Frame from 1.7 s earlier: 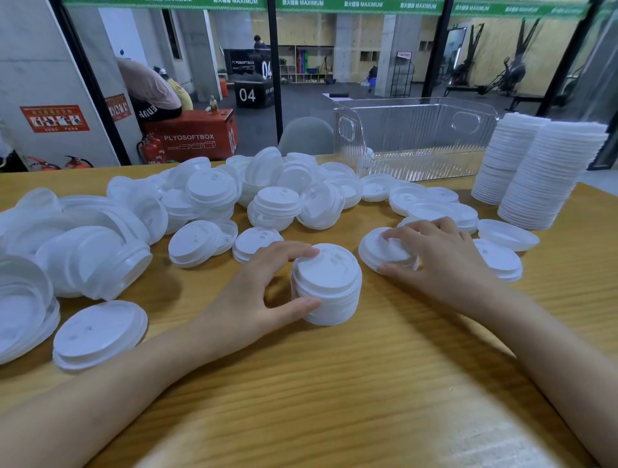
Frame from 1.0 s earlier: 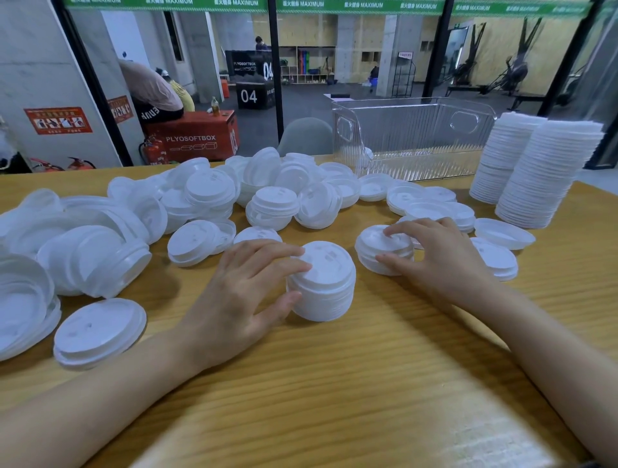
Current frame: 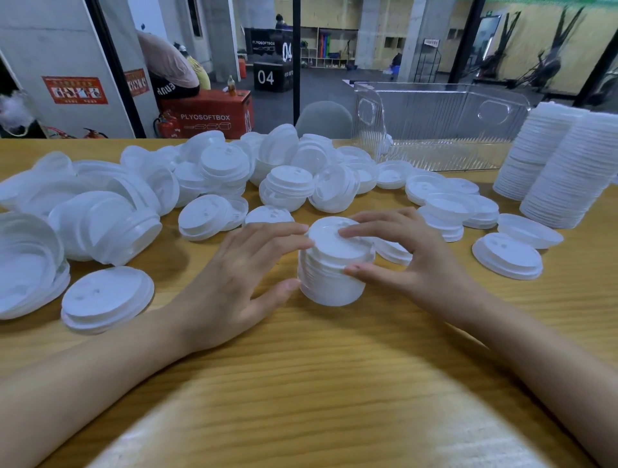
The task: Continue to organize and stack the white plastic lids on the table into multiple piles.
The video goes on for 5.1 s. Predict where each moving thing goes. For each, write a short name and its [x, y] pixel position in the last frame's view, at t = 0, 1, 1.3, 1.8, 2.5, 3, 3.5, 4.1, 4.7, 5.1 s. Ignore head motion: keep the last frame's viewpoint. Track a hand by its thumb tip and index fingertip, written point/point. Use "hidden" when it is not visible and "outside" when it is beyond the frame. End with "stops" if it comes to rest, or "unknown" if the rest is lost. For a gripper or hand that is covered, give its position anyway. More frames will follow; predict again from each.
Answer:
white plastic lid: [396, 248] [402, 243] [400, 227] [346, 231] [342, 235] [341, 236] [341, 236] hidden hidden hidden
white plastic lid: [269, 219] [269, 219] [269, 219] [269, 219] [269, 219] [269, 219] [262, 240] [347, 220] [344, 233] [342, 232]
left hand: [297, 278]/[310, 240] [297, 283]/[313, 244] [298, 283]/[313, 245] [299, 280]/[308, 228] [287, 261]/[291, 220] [281, 251]/[271, 213] [275, 252]/[264, 235] [365, 242]/[350, 212] [361, 262]/[347, 220] [323, 224]/[316, 192]
right hand: [347, 271]/[338, 234] [393, 249]/[397, 221] [390, 241]/[398, 216] [352, 256]/[343, 222] [358, 255]/[346, 224] [365, 251]/[350, 225] [382, 256]/[363, 231] [396, 249]/[380, 213] [391, 252]/[366, 232] [393, 253]/[371, 222]

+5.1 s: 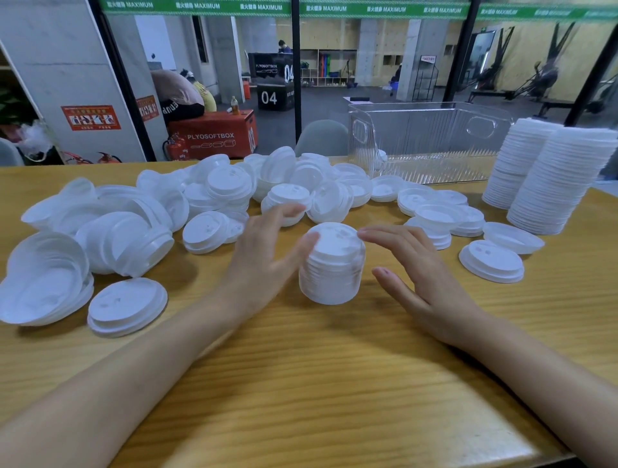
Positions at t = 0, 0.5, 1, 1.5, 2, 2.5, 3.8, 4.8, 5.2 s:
white plastic lid: [206, 232] [222, 232] [234, 233] [332, 234] [333, 241] [333, 239] [333, 239] hidden hidden
white plastic lid: [232, 226] [252, 230] [257, 227] [243, 228] [243, 228] [247, 227] [309, 211] [334, 236] [325, 237]
left hand: [314, 235]/[309, 207] [270, 246]/[262, 209] [263, 240]/[241, 213] [339, 256]/[333, 224] [341, 264]/[335, 228] [263, 243]/[262, 239] [310, 226]/[305, 200] [335, 257]/[328, 214] [291, 253]/[286, 213]
right hand: [376, 259]/[358, 232] [374, 262]/[359, 235] [374, 262]/[359, 235] [373, 262]/[360, 232] [369, 265]/[351, 239] [370, 265]/[358, 233] [371, 263]/[361, 231] [354, 284]/[364, 221] [324, 307]/[346, 216]

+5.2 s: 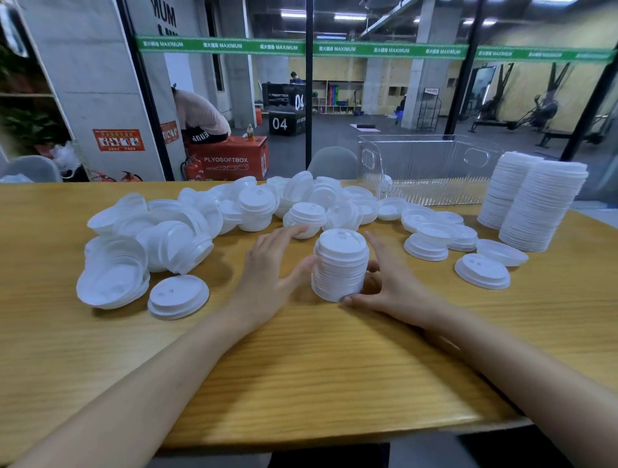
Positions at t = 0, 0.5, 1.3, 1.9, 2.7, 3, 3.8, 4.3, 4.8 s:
stack of white plastic lids: [340, 266] [340, 266] [340, 266] [340, 266] [340, 266] [338, 266] [318, 284] [295, 293] [321, 282]
white plastic lid: [342, 245] [342, 245] [342, 245] [342, 245] [342, 245] [340, 244] [318, 260] [294, 269] [322, 259]
white plastic lid: [179, 296] [179, 296] [179, 296] [268, 306] [290, 296] stops
bunch of nested white lids: [113, 273] [113, 273] [123, 275] [230, 277] [230, 289] [212, 283] [209, 265] stops
heap of white plastic lids: [157, 232] [157, 232] [162, 217] [207, 211] [209, 217] [217, 223] stops
white plastic lid: hidden hidden hidden hidden [293, 250] [293, 250] [293, 250] [297, 249] [350, 253]
left hand: [316, 254]/[311, 224] [194, 236]/[201, 222] [117, 208]/[138, 224] [234, 217]/[229, 202] [230, 251]/[237, 210] [300, 304]/[297, 263] [324, 298]/[323, 242] [297, 306]/[297, 253] [328, 293]/[328, 245]
right hand: [340, 301]/[358, 229] [223, 254]/[228, 211] [115, 264]/[130, 234] [247, 251]/[247, 232] [326, 259]/[342, 208] [321, 293]/[357, 216] [352, 230]/[354, 211] [309, 260]/[305, 241] [369, 251]/[371, 252]

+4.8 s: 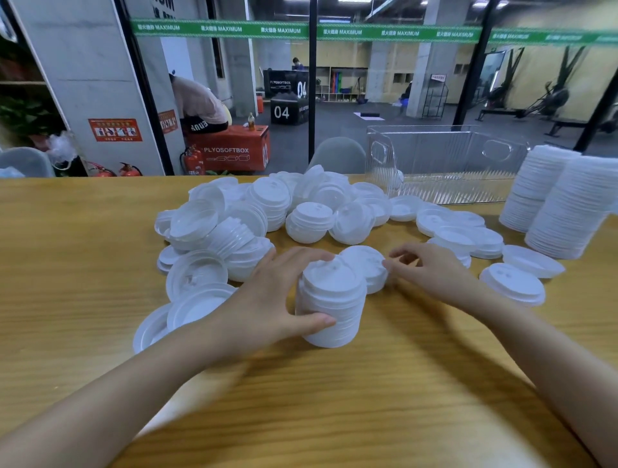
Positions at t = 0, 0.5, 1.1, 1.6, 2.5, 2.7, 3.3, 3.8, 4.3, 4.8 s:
white plastic lid: [363, 263] [363, 264] [360, 256] [324, 273] [328, 277] [328, 277] [328, 277] hidden hidden hidden
white plastic lid: hidden hidden [366, 280] [366, 280] [366, 280] [367, 275] [366, 248] [327, 269] [327, 273] [328, 274]
left hand: [341, 322]/[340, 260] [333, 325]/[328, 258] [324, 317]/[320, 254] [304, 307]/[305, 247] [310, 309]/[318, 273] [310, 309]/[318, 275] [310, 306]/[318, 274] [296, 276]/[301, 251] [307, 300]/[315, 279] [308, 303]/[317, 278]
right hand: [384, 260]/[385, 261] [365, 279]/[363, 254] [377, 262]/[368, 254] [344, 288]/[331, 268] [370, 294]/[356, 261] [374, 288]/[366, 268] [378, 254]/[375, 247] [348, 285]/[335, 265] [354, 282]/[341, 253] [372, 296]/[364, 269]

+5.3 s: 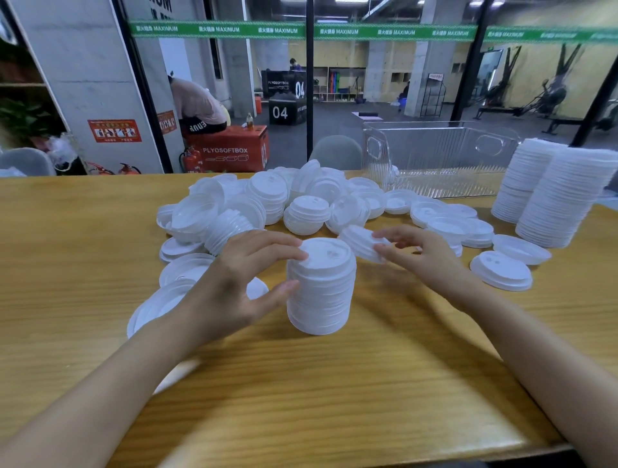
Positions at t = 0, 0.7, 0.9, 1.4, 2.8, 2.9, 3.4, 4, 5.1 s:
white plastic lid: [365, 242] [349, 226] [323, 244] [323, 252] hidden hidden hidden hidden hidden
white plastic lid: hidden [359, 262] [359, 262] [359, 262] [328, 240] [326, 245] [323, 248] stops
white plastic lid: hidden hidden hidden hidden hidden hidden [223, 229] [223, 233] [235, 236]
left hand: [297, 279]/[305, 255] [296, 282]/[300, 241] [286, 271]/[286, 227] [292, 287]/[301, 250] [284, 276]/[282, 228] [288, 278]/[287, 230] [292, 281]/[296, 244] [243, 244]/[236, 220] [228, 232]/[230, 226]
right hand: [374, 247]/[370, 239] [365, 238]/[357, 225] [344, 259]/[333, 242] [360, 251]/[347, 224] [350, 252]/[336, 234] [347, 255]/[333, 236] [339, 265]/[327, 243] [385, 230]/[358, 222] [376, 248]/[357, 240]

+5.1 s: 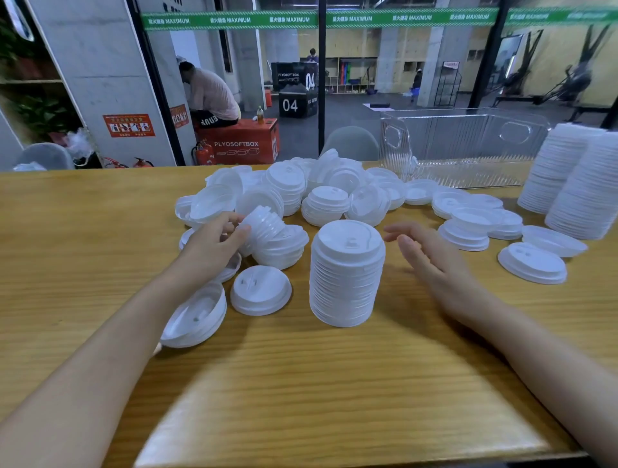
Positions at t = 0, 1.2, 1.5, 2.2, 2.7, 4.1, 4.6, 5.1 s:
white plastic lid: [255, 227] [347, 221] [348, 231] [349, 237] [349, 237] [349, 237] hidden hidden
white plastic lid: hidden hidden hidden [267, 228] [274, 228] [271, 220] [332, 215] [351, 232]
left hand: [248, 222]/[250, 217] [328, 235]/[334, 217] [333, 243]/[340, 226] [269, 225]/[258, 205] [278, 246]/[276, 220] [286, 243]/[274, 214] [331, 233]/[327, 202] [351, 251]/[348, 219]
right hand: [404, 238]/[381, 230] [420, 225]/[397, 203] [406, 233]/[383, 216] [403, 239]/[380, 226] [402, 239]/[379, 225] [400, 240]/[378, 228] [407, 235]/[388, 214] [401, 241]/[381, 219]

